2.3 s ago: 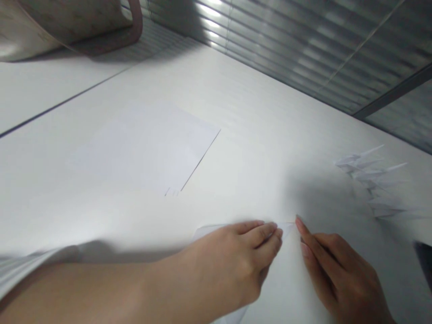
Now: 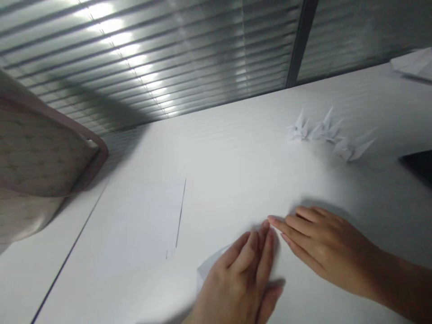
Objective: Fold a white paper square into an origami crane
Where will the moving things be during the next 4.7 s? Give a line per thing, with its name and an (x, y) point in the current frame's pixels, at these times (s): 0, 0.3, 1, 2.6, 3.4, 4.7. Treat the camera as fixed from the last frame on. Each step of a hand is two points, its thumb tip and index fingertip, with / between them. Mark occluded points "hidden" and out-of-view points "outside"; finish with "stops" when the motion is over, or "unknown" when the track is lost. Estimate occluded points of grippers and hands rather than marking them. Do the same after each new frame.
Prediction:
partly folded white paper: (233, 274) (231, 272) (232, 268) (234, 280) (236, 296) (239, 287)
left hand: (283, 287)/(276, 239) (281, 288)/(274, 238) (278, 279)/(273, 241) (277, 297)/(269, 258) outside/(257, 270) (271, 310)/(261, 267)
right hand: (288, 234)/(270, 222) (288, 235)/(268, 221) (289, 234)/(268, 218) (284, 246)/(263, 232) (288, 254)/(265, 235) (285, 271)/(255, 261)

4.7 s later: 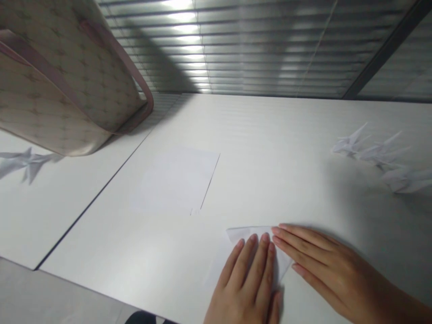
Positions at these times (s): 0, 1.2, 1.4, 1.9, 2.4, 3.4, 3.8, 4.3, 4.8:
partly folded white paper: (250, 259) (247, 264) (248, 265) (253, 264) (278, 272) (302, 265) (314, 257) (303, 247) (294, 241)
left hand: (278, 289)/(274, 251) (286, 295)/(276, 252) (287, 295)/(276, 253) (300, 318)/(273, 250) (243, 266)/(258, 242) (281, 275)/(292, 251) (266, 278)/(305, 243) (268, 278)/(283, 277) (275, 283)/(279, 254)
right hand: (300, 262)/(272, 243) (282, 245)/(259, 232) (281, 243)/(258, 232) (302, 245)/(279, 224) (303, 264)/(282, 236) (323, 257)/(296, 239) (326, 243)/(296, 235) (331, 243)/(298, 223) (317, 278)/(294, 246)

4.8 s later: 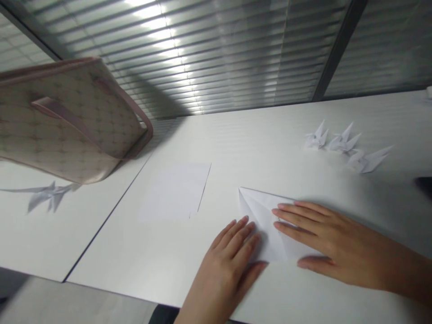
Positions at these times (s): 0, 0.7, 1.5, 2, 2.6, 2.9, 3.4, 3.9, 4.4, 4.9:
partly folded white paper: (277, 227) (277, 226) (272, 213) stops
left hand: (262, 263)/(264, 239) (254, 261)/(264, 245) (252, 232)/(253, 239) (248, 231)/(244, 234) (248, 231)/(244, 237) (249, 230)/(244, 236) (250, 230)/(243, 236) (269, 257)/(279, 238) (290, 275)/(273, 235) (322, 309)/(269, 240)
right hand: (302, 257)/(276, 230) (299, 229)/(275, 218) (293, 238)/(283, 232) (289, 221)/(289, 225) (295, 225)/(292, 225) (295, 226)/(292, 224) (294, 224)/(292, 223) (289, 221)/(291, 223) stops

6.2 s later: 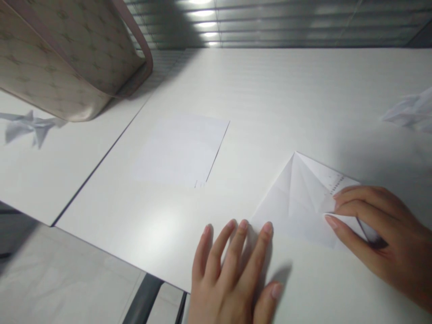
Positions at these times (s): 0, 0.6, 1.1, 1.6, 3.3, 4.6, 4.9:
partly folded white paper: (307, 205) (312, 202) (334, 238) (343, 241) (320, 238) (309, 258) (294, 267)
left hand: (268, 273)/(270, 231) (250, 265)/(258, 228) (311, 260)/(310, 223) (323, 272)/(320, 225) (313, 237)/(300, 205) (301, 238)/(324, 221) (297, 256)/(326, 252)
right hand: (334, 222)/(335, 221) (336, 220)/(338, 222) (369, 250)/(362, 217) (347, 204)/(343, 191) unknown

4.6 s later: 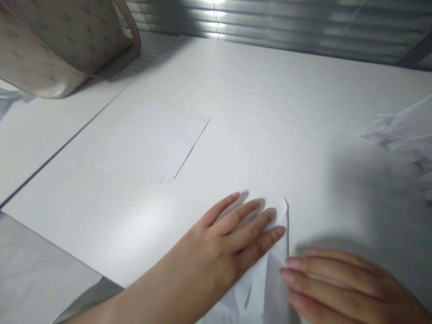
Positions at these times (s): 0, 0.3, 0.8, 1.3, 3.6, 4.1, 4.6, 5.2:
partly folded white paper: (260, 274) (244, 283) (209, 268) (205, 258) (205, 253) (208, 252) (206, 254) (208, 256)
left hand: (257, 252)/(284, 236) (250, 270)/(279, 269) outside/(225, 305) (213, 278)/(215, 283) unknown
right hand: (315, 305)/(285, 290) (295, 252)/(289, 242) (278, 262)/(285, 269) (270, 254)/(278, 262) (278, 245)/(294, 257) (296, 236)/(297, 244) (271, 309)/(252, 265) outside/(250, 282)

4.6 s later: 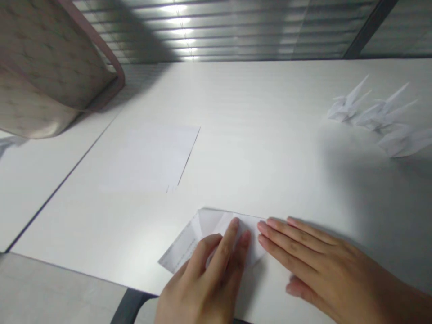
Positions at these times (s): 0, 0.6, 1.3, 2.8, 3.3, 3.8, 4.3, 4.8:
partly folded white paper: (219, 241) (222, 245) (225, 243) (219, 260) (226, 243) (270, 238) (275, 244) (258, 251)
right hand: (284, 271)/(261, 241) (288, 292)/(263, 258) (318, 271)/(287, 242) (284, 247)/(262, 220) (258, 214)/(242, 213) (262, 192)/(254, 196) (308, 223)/(286, 220) (296, 258)/(284, 254)

